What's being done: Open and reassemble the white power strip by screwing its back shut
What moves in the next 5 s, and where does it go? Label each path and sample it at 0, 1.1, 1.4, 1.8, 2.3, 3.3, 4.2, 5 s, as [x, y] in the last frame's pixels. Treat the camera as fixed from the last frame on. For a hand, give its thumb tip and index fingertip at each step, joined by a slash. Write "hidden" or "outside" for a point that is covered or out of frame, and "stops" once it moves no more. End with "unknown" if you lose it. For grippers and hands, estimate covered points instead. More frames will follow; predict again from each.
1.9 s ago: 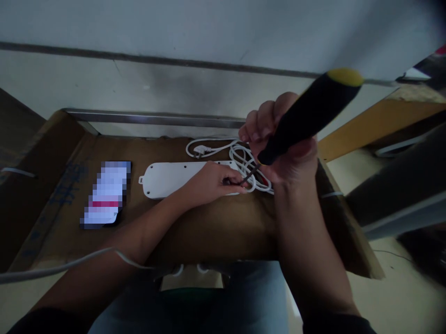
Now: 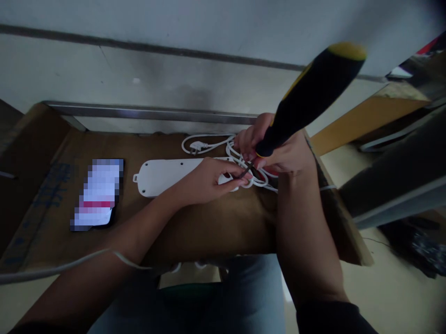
black and yellow screwdriver: [296, 109] [295, 102] [283, 98] [288, 101] [300, 104] [295, 99] [302, 104] [296, 110]
left hand: [249, 183]/[250, 184] [230, 191]/[238, 162] [229, 190]/[238, 164] [228, 190]/[237, 163] stops
right hand: [258, 170]/[255, 148] [253, 152]/[262, 140] [262, 138]/[258, 107] [255, 137]/[262, 128] [270, 122]/[262, 114] [252, 112]/[255, 125] [277, 116]/[275, 113] [252, 129]/[258, 135]

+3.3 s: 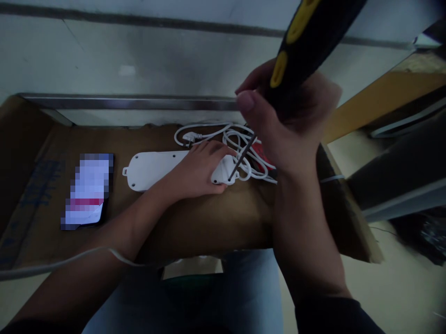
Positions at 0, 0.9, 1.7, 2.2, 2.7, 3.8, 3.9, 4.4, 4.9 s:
black and yellow screwdriver: [293, 63] [303, 73] [295, 78] [293, 76] [302, 80] [285, 76] [285, 78] [291, 75] [289, 79]
left hand: [222, 184]/[235, 156] [222, 184]/[234, 157] [222, 184]/[232, 157] [237, 179]/[238, 182] [244, 180]/[233, 178] [240, 185]/[241, 167] [231, 189]/[236, 157] [224, 185]/[234, 155] [222, 184]/[234, 155]
right hand: [238, 86]/[245, 105] [272, 93]/[269, 88] [239, 109]/[248, 117] [232, 128]/[246, 116] [242, 133]/[278, 78] [235, 123]/[244, 128] [232, 112]/[247, 128] [244, 97]/[252, 121] [241, 96]/[251, 123]

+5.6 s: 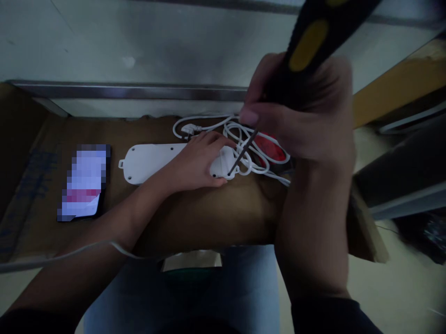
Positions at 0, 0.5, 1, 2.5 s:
black and yellow screwdriver: [300, 60] [310, 60] [301, 59] [313, 60]
right hand: [234, 115]/[244, 112] [265, 114]/[275, 100] [240, 103]/[249, 86] [271, 99]/[256, 95]

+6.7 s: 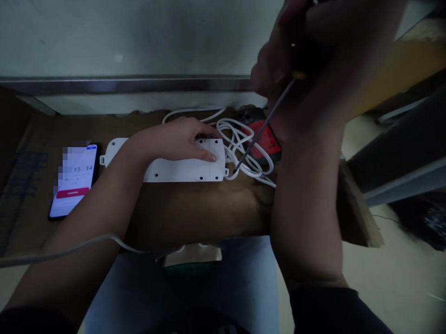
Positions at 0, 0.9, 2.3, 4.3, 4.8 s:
black and yellow screwdriver: [305, 56] hidden [289, 65] hidden hidden
white power strip: [167, 164] [163, 161] [163, 167] [161, 167] [159, 167]
left hand: [218, 158]/[221, 141] [208, 184]/[224, 144] [214, 188]/[215, 147] [218, 187]/[225, 145] [237, 177]/[235, 179]

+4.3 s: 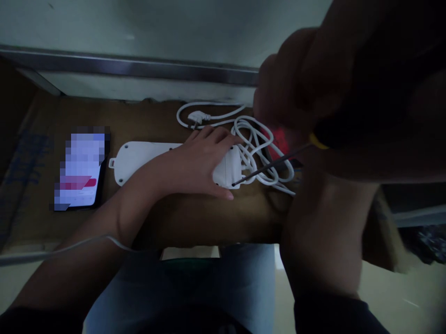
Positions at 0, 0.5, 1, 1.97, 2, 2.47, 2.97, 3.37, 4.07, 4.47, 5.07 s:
black and yellow screwdriver: hidden hidden hidden [324, 103] [322, 104] [329, 73] [261, 25] [301, 1] [347, 61] [339, 19] [355, 12]
white power strip: [174, 163] [177, 167] [172, 167] [181, 165] [181, 164] [177, 163] [173, 157] [171, 153] stops
left hand: [234, 191]/[245, 145] [264, 186]/[257, 186] [260, 193]/[241, 181] [253, 197]/[249, 186] [252, 196]/[247, 185] [227, 195]/[240, 155] unknown

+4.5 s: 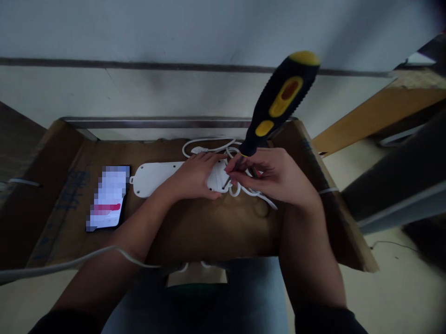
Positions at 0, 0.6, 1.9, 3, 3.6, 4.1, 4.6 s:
black and yellow screwdriver: [270, 113] [277, 111] [332, 98] [281, 96] [255, 94] [251, 97] hidden
left hand: [219, 193]/[222, 168] [219, 192]/[223, 168] [225, 185]/[221, 183] [224, 215]/[222, 221] [232, 221]/[231, 219] [226, 156]/[229, 153] [232, 168]/[225, 160]
right hand: [229, 179]/[230, 176] [230, 180]/[229, 176] [244, 159]/[245, 156] [235, 140]/[231, 141] [223, 145]/[229, 139] [224, 144]/[232, 142] unknown

